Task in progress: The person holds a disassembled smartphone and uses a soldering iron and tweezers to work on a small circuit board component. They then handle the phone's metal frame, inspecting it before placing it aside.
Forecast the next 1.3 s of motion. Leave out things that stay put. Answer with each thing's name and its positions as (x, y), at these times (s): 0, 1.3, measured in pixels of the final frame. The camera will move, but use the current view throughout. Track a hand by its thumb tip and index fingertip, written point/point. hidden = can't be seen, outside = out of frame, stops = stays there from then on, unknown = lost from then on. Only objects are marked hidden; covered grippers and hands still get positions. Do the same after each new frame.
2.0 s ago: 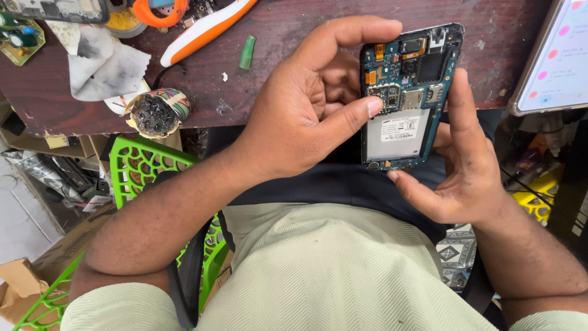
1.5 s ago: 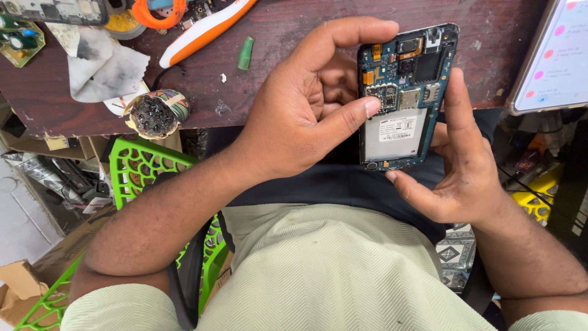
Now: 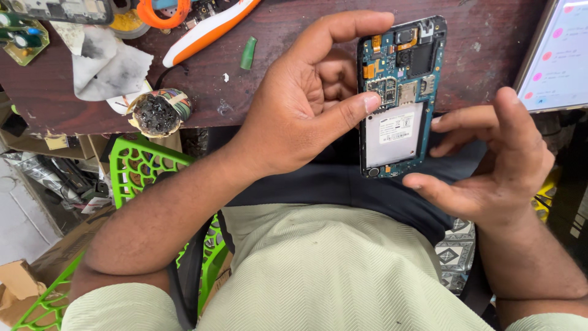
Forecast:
disassembled smartphone with blue circuit board: (401, 97) (362, 89)
left hand: (376, 105)/(381, 21) (340, 99)/(345, 14)
right hand: (403, 175)/(507, 83) (427, 141)/(505, 76)

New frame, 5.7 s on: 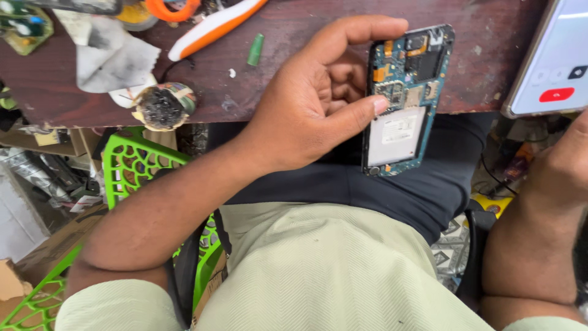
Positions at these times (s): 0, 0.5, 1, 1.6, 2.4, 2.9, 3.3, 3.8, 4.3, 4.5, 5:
disassembled smartphone with blue circuit board: (406, 100) (403, 97) (404, 98) (408, 102) (412, 96) (398, 89) (398, 85) (399, 86) (402, 85) (405, 81) (407, 79)
orange and white toothbrush: (227, 20) (227, 20) (227, 20) (227, 20) (227, 20) (227, 20) (279, 7) (282, 51) (258, 9) stops
left hand: (382, 110)/(394, 35) (379, 108)/(389, 32) (380, 106)/(389, 33) (384, 108)/(396, 31) (348, 102)/(346, 51) (226, 42)/(211, 44) (225, 28)/(209, 41) (245, 29)/(208, 32) (292, 76)/(266, 98) (351, 142)/(335, 135) (363, 114)/(360, 98)

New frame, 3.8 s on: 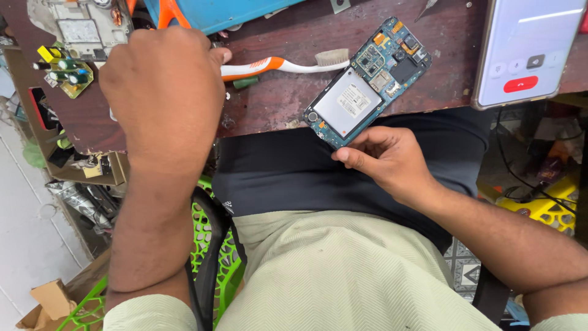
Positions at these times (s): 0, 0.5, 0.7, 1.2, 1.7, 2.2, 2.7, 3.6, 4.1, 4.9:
disassembled smartphone with blue circuit board: (367, 84) (372, 83) (374, 79) (375, 77) (337, 47) stops
orange and white toothbrush: (262, 65) (239, 35) stops
small circuit board component: hidden hidden hidden hidden (355, 116) (348, 121) (355, 124) (348, 111) (349, 110) (348, 100)
left hand: (223, 49)/(192, 55) (251, 80)/(231, 99) (312, 133)/(296, 128) (316, 106)/(310, 92) (339, 137)/(341, 113) (348, 153)/(354, 144) (352, 141)/(354, 126) (332, 132)/(334, 123) (356, 131)/(350, 73) (350, 132)/(344, 101)
right hand: (341, 155)/(340, 151) (345, 153)/(341, 151) (349, 151)/(345, 147) (351, 144)/(345, 148) (360, 124)/(349, 148) (446, 137)/(444, 135) outside/(558, 108) outside/(553, 116) (561, 131)/(521, 130) (569, 69)/(526, 80)

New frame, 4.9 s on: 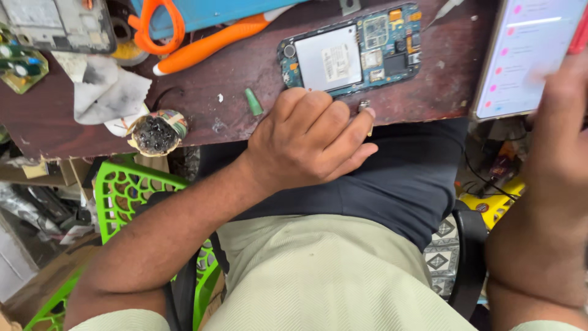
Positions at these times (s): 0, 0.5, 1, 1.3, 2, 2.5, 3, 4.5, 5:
small circuit board component: (366, 112) (363, 127) (362, 123) (363, 125) (364, 121) (364, 122) (363, 121) (358, 127) (359, 118)
flux paste tube with needle tip: (450, 6) (450, 6) (455, 88) (458, 127) (440, 134) (438, 134) (437, 134) hidden hidden
left hand: (364, 144)/(362, 114) (355, 139)/(351, 122) (356, 147)/(348, 109) (363, 146)/(353, 105) (361, 131)/(356, 97) (359, 132)/(351, 101) (359, 131)/(350, 100) (360, 138)/(352, 107) (366, 129)/(352, 98)
right hand: (580, 94)/(536, 101) outside unknown

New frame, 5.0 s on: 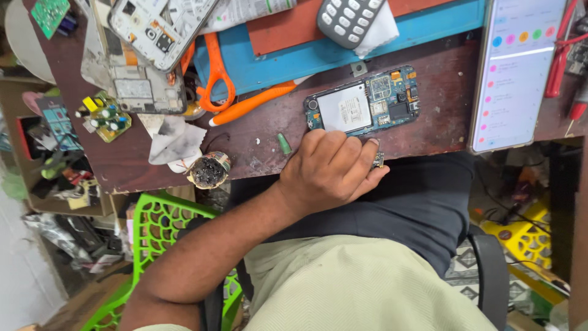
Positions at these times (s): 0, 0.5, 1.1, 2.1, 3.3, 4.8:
small circuit board component: (378, 158) (383, 164) (384, 172) (389, 157) stops
soldering iron with gray handle: hidden hidden (554, 223) (477, 199) (463, 203) (467, 204)
left hand: (384, 166)/(371, 142) (390, 175)/(377, 151) (389, 185)/(377, 160) (386, 168)/(383, 142) (389, 166)/(381, 139) (386, 167)/(378, 141)

